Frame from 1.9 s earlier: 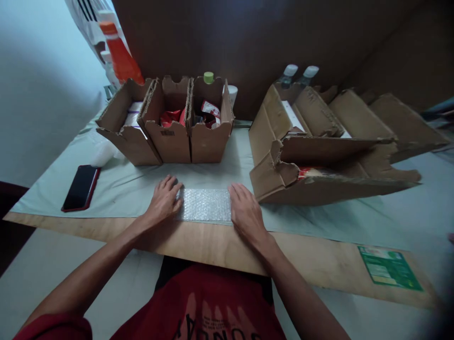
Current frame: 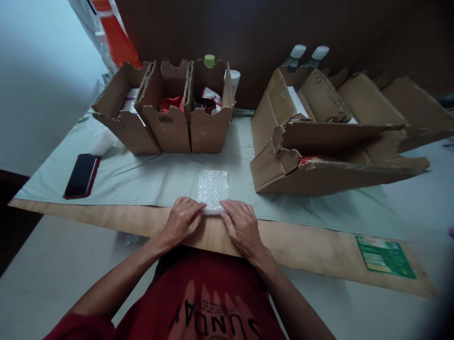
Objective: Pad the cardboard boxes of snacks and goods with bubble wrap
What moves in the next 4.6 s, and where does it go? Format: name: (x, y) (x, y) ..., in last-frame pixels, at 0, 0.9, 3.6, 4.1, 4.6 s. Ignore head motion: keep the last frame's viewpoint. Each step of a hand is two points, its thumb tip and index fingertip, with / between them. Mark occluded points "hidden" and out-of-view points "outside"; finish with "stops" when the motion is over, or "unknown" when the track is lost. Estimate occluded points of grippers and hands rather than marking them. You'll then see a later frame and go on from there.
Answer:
bubble wrap strip: (213, 194) (212, 187) (239, 156) (216, 141) (214, 176)
cardboard box with clear and red cracker bag: (326, 165) (326, 165) (281, 171) (262, 156) (249, 171)
left hand: (199, 211)/(207, 208) (202, 188)/(203, 181) (233, 190)/(221, 162) (213, 188)/(203, 153) (230, 238)/(205, 200)
right hand: (223, 213)/(218, 206) (220, 197)/(214, 191) (325, 201)/(317, 176) (322, 193)/(315, 163) (286, 161)/(286, 140)

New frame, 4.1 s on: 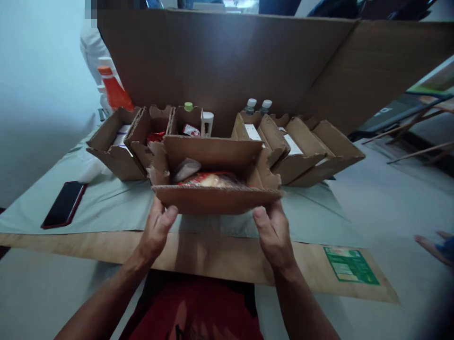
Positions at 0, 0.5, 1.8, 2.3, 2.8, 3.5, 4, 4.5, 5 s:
bubble wrap strip: (187, 170) (191, 198) hidden hidden hidden hidden hidden hidden hidden
cardboard box with clear and red cracker bag: (215, 181) (215, 193) (224, 149) (225, 135) stops
cardboard box with maroon and white snack bag: (188, 126) (188, 126) (188, 126) (189, 141) (184, 170) (227, 193) (248, 179) stops
bubble wrap strip: hidden hidden hidden hidden hidden hidden hidden (77, 165) (67, 175)
left hand: (183, 207)/(179, 178) (205, 255)/(183, 220) (238, 195)/(228, 171) (203, 221)/(204, 204) (160, 231)/(161, 218) (191, 209)/(187, 190) (206, 211)/(200, 187) (149, 221)/(155, 212) (130, 219)/(134, 212)
right hand: (263, 207)/(261, 185) (245, 183)/(248, 166) (249, 176)/(238, 177) (200, 157)/(199, 140) (210, 196)/(204, 200) (245, 224)/(248, 213) (261, 205)/(263, 201) (161, 213)/(155, 212) (91, 178)/(94, 179)

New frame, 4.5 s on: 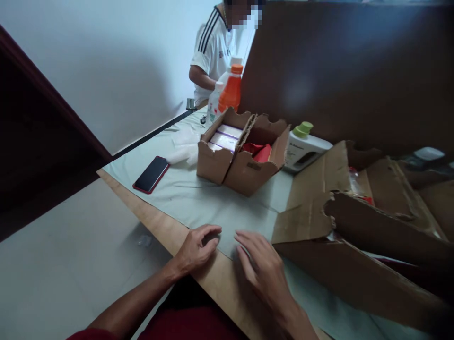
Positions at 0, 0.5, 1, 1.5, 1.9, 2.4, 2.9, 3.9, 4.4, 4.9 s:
bubble wrap strip: (181, 155) (168, 159) (226, 269) outside (321, 327) (310, 320) (315, 322) (317, 320) (323, 316) (323, 326)
left hand: (216, 241)/(223, 233) (203, 230)/(204, 220) (224, 258)/(223, 229) (269, 302)/(267, 282) (246, 265)/(247, 253) (256, 318)/(271, 285) (247, 306)/(262, 284) (257, 288)/(276, 269) (253, 302)/(269, 283) (243, 257)/(245, 254)
right hand: (238, 246)/(230, 239) (180, 167)/(179, 167) (259, 284)/(256, 264) (312, 314)/(304, 314) outside (270, 303)/(270, 277) outside (317, 325)/(310, 299) outside/(351, 333) outside/(339, 339)

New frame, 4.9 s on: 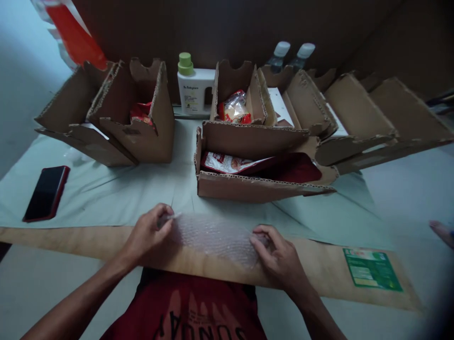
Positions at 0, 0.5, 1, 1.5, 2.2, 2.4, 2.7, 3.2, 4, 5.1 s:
cardboard box with maroon and white snack bag: (261, 165) (261, 165) (261, 165) (261, 165) (261, 165) (261, 165) (261, 165) (261, 165) (258, 169) (250, 167)
bubble wrap strip: (214, 236) (171, 228) (168, 207) (163, 210) (161, 215) (163, 218) (154, 213) (154, 255) (281, 175) (249, 175)
left hand: (167, 218)/(170, 213) (172, 203)/(178, 183) (157, 231)/(165, 215) (157, 241)/(156, 221) (153, 235)/(158, 220) (153, 221)/(158, 208) (140, 221)/(139, 209) (151, 253)/(150, 222) (218, 188)/(229, 189) (208, 192)/(214, 172)
right hand: (252, 236)/(249, 230) (182, 257)/(179, 240) (192, 243)/(190, 224) (182, 232)/(172, 230) (175, 228)/(165, 225) (172, 226)/(166, 217) (169, 218)/(162, 213) (170, 264)/(161, 257) (310, 169)/(308, 175) (323, 175)/(288, 171)

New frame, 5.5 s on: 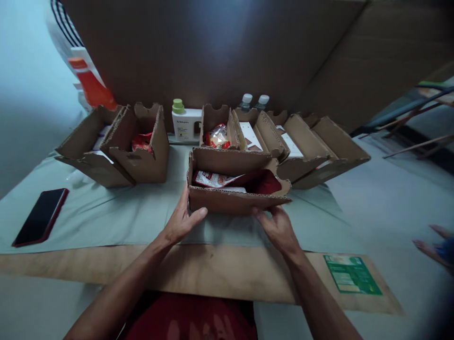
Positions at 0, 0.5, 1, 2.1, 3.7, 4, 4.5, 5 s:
cardboard box with maroon and white snack bag: (236, 185) (251, 177) (238, 193) (177, 178) (180, 141) stops
bubble wrap strip: (233, 190) (229, 196) (224, 204) (188, 177) (192, 138) stops
cardboard box with red snack bags: (140, 145) (140, 145) (140, 145) (140, 145) (189, 249) (199, 227) (236, 186) (233, 185)
left hand: (207, 209)/(196, 179) (193, 222)/(178, 175) (188, 240)/(162, 195) (189, 259)/(165, 220) (146, 268)/(147, 263) (163, 251)/(164, 253) (196, 212)/(194, 192) (116, 221)/(125, 209)
right hand: (252, 207)/(253, 207) (269, 211)/(260, 207) (261, 219)/(256, 202) (203, 185)/(197, 171) (241, 262)/(244, 228) (228, 253)/(231, 233) (250, 215)/(251, 210) (218, 236)/(220, 236)

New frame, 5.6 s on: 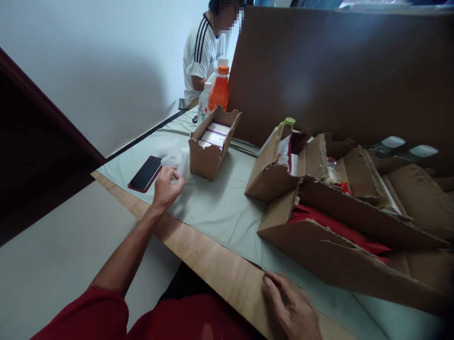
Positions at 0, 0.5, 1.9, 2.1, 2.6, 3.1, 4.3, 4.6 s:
bubble wrap strip: (175, 170) (231, 241) (279, 283) (273, 280) (278, 284) (247, 267) (239, 232) (236, 240)
loose pile of bubble wrap: (177, 156) (166, 176) stops
left hand: (178, 179)/(179, 181) (247, 292)/(246, 288) (264, 279)/(269, 282) (246, 269)/(256, 270) (229, 246)/(229, 238) (224, 203)/(234, 194) (223, 247)/(226, 226) (222, 264)/(229, 252)
right hand: (268, 279)/(263, 275) (259, 261)/(258, 248) (266, 280)/(259, 265) (291, 300)/(286, 282) (342, 317)/(337, 314) (272, 332)/(273, 292) (243, 276)/(236, 267) (245, 273)/(237, 263)

